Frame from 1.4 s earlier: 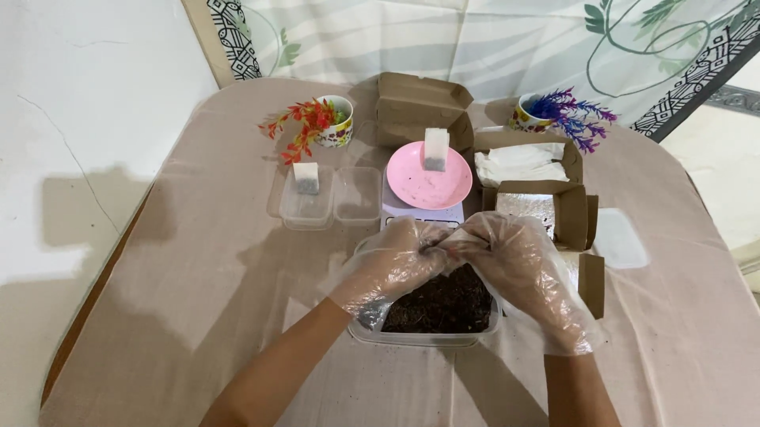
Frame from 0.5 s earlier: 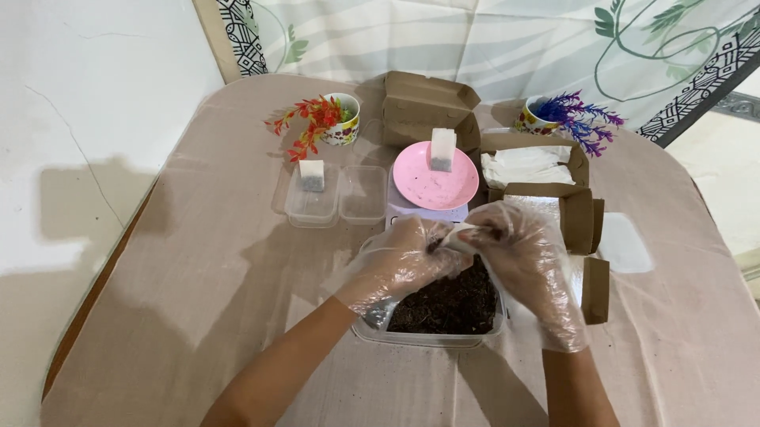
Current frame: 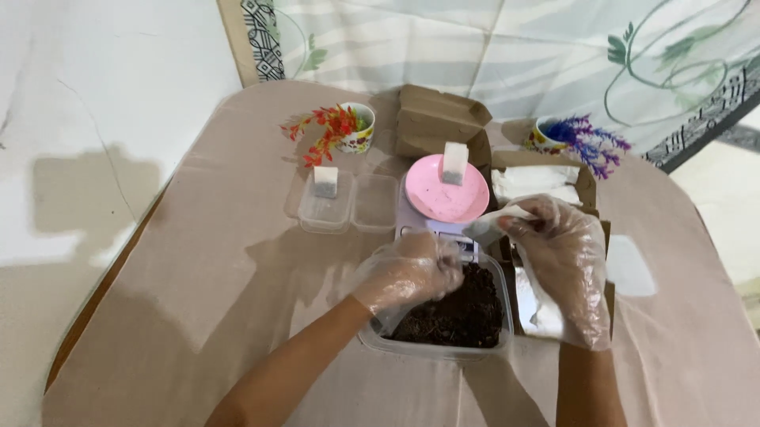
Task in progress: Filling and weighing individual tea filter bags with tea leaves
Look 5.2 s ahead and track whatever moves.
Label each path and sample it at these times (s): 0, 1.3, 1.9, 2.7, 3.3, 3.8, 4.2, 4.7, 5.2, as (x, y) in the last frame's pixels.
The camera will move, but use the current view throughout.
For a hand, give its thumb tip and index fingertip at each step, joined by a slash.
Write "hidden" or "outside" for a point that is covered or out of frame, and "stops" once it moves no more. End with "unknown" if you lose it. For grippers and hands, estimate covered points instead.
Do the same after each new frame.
filled white tea bag: (489, 223) (453, 162) (469, 174) (441, 202) (457, 214) (454, 221) (448, 223) (454, 221) (461, 226)
left hand: (459, 276)/(455, 277) (440, 292)/(413, 279) (437, 237)/(429, 209) (442, 198)/(430, 213) (453, 192)/(443, 199) (447, 199)/(438, 207) (445, 194)/(437, 198) (453, 202)/(454, 190) (465, 211)/(453, 194)
right hand: (495, 219)/(501, 210) (453, 151)/(456, 147) (471, 165)/(472, 161) (439, 247)/(440, 242) (459, 199)/(462, 202) (473, 198)/(475, 204) (457, 197)/(460, 195) (460, 203)/(463, 207) (470, 204)/(468, 206)

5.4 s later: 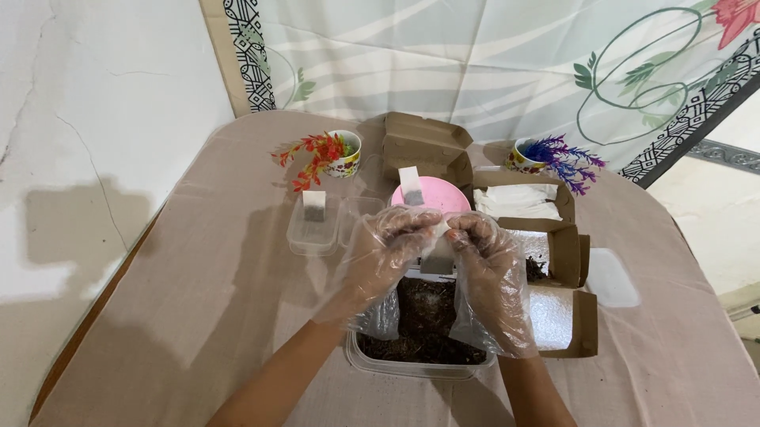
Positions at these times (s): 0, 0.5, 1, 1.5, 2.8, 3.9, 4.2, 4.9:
filled white tea bag: (438, 247) (434, 246) (428, 247) (431, 246) (417, 244) (309, 202) (305, 205) (301, 202)
left hand: (441, 237)/(431, 215) (439, 236)/(429, 221) (434, 235)/(428, 219) (435, 243)/(438, 224) (423, 245)/(419, 245) (295, 192)/(291, 182) (294, 191)/(291, 187) (291, 195)/(294, 196)
right hand: (444, 227)/(444, 226) (441, 229)/(442, 228) (438, 229)/(440, 231) (436, 238)/(445, 224) (429, 237)/(430, 242) (323, 194)/(330, 194) (316, 200)/(320, 199) (317, 200)/(322, 193)

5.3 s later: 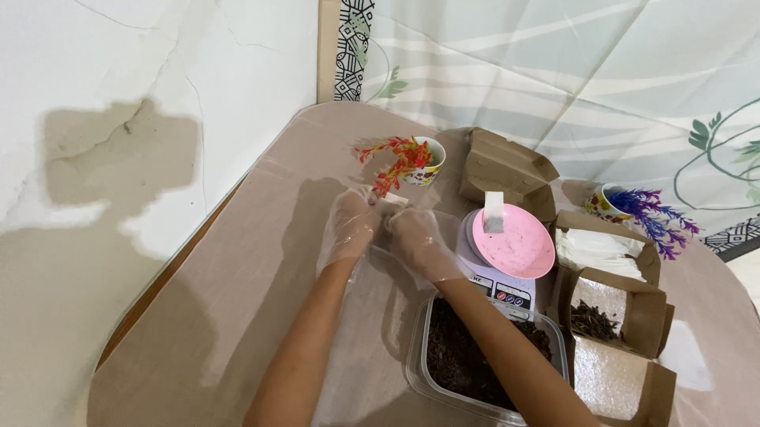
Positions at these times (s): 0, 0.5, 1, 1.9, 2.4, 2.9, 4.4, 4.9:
filled white tea bag: (393, 206) (394, 207) (396, 212) (396, 217) (411, 223) stops
empty white filter bag: hidden hidden hidden hidden hidden hidden (613, 284) (548, 261)
left hand: (380, 203)/(377, 209) (383, 204)/(377, 211) (390, 200)/(386, 192) (391, 194)/(387, 197) (409, 180)/(400, 173) (454, 180)/(445, 192) (611, 297)/(585, 284) (554, 231)/(536, 230)
right hand: (399, 225)/(398, 231) (405, 231)/(404, 235) (462, 256)/(443, 253) (489, 327)/(483, 327) (586, 282)/(558, 269) (563, 267)/(562, 247) (604, 303)/(610, 303) (556, 324)/(552, 317)

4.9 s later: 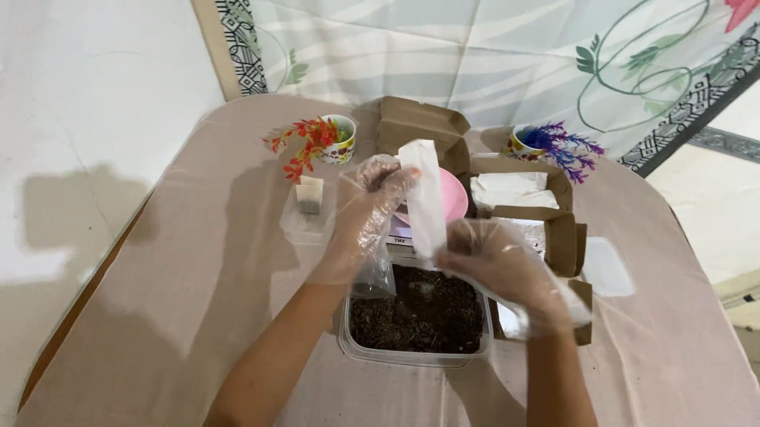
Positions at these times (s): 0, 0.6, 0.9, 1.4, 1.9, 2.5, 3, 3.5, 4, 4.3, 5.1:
empty white filter bag: (424, 202) (477, 204) (431, 200) (405, 218) (412, 225) (430, 208) (440, 207) (443, 206) (442, 208) (442, 208) (430, 214)
left hand: (419, 171)/(409, 175) (421, 205)/(423, 205) (425, 181)/(439, 191) (414, 191)/(415, 189) (414, 192)/(411, 186) (412, 199)/(415, 197) (410, 196)/(414, 196) (435, 194)/(434, 197) (441, 215)/(442, 209) (456, 204)/(444, 220) (420, 197)/(416, 203)
right hand: (442, 258)/(440, 254) (479, 199)/(486, 201) (453, 234)/(435, 226) (399, 260)/(412, 248) (449, 223)/(436, 206) (429, 223)/(430, 221) (430, 210)/(430, 216) (437, 209)/(438, 218) (449, 223)/(432, 215) (430, 219)/(456, 206) (434, 229)/(422, 228)

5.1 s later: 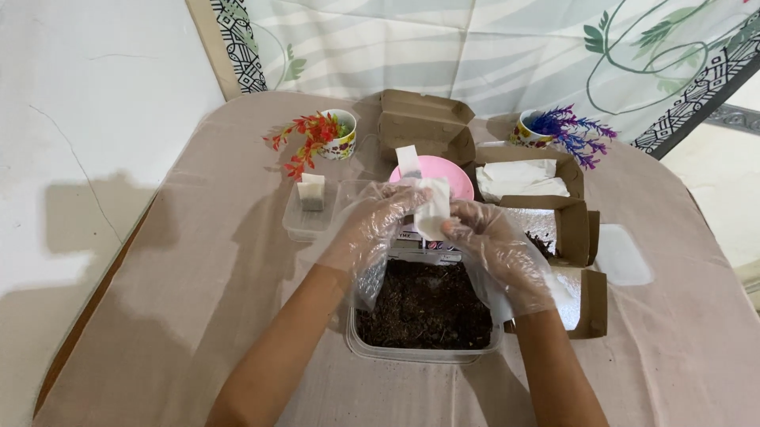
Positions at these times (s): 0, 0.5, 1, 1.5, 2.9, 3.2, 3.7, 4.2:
empty white filter bag: (432, 209) (457, 195) (457, 188) (441, 213) (449, 206) (450, 207) (443, 209) (438, 217)
left hand: (421, 191)/(418, 198) (449, 212)/(444, 205) (426, 202)/(426, 199) (404, 195)/(400, 198) (438, 189)/(438, 187) (440, 184)/(432, 180) (444, 200)/(434, 206) (437, 202)/(432, 208)
right hand: (436, 225)/(424, 224) (457, 200)/(463, 198) (476, 199)/(480, 201) (441, 218)/(443, 195) (448, 205)/(452, 200) (452, 204)/(456, 204) (432, 207)/(452, 200) (426, 239)/(430, 216)

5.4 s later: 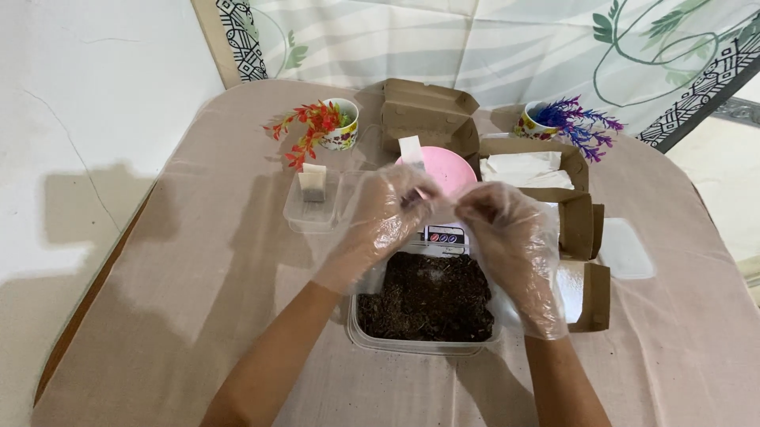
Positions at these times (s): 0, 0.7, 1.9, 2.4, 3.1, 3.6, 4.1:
empty white filter bag: (443, 210) (447, 181) (448, 183) (448, 205) (434, 260) (443, 237) (438, 221)
left hand: (440, 201)/(434, 194) (448, 184)/(448, 200) (449, 220)/(447, 228) (434, 231)/(436, 233) (428, 238)/(423, 223) (435, 216)/(438, 202) (435, 216)/(440, 212)
right hand: (453, 207)/(456, 203) (459, 204)/(457, 198) (456, 203)/(455, 202) (474, 204)/(473, 192) (437, 242)/(433, 245) (449, 220)/(456, 222) (442, 201)/(457, 212)

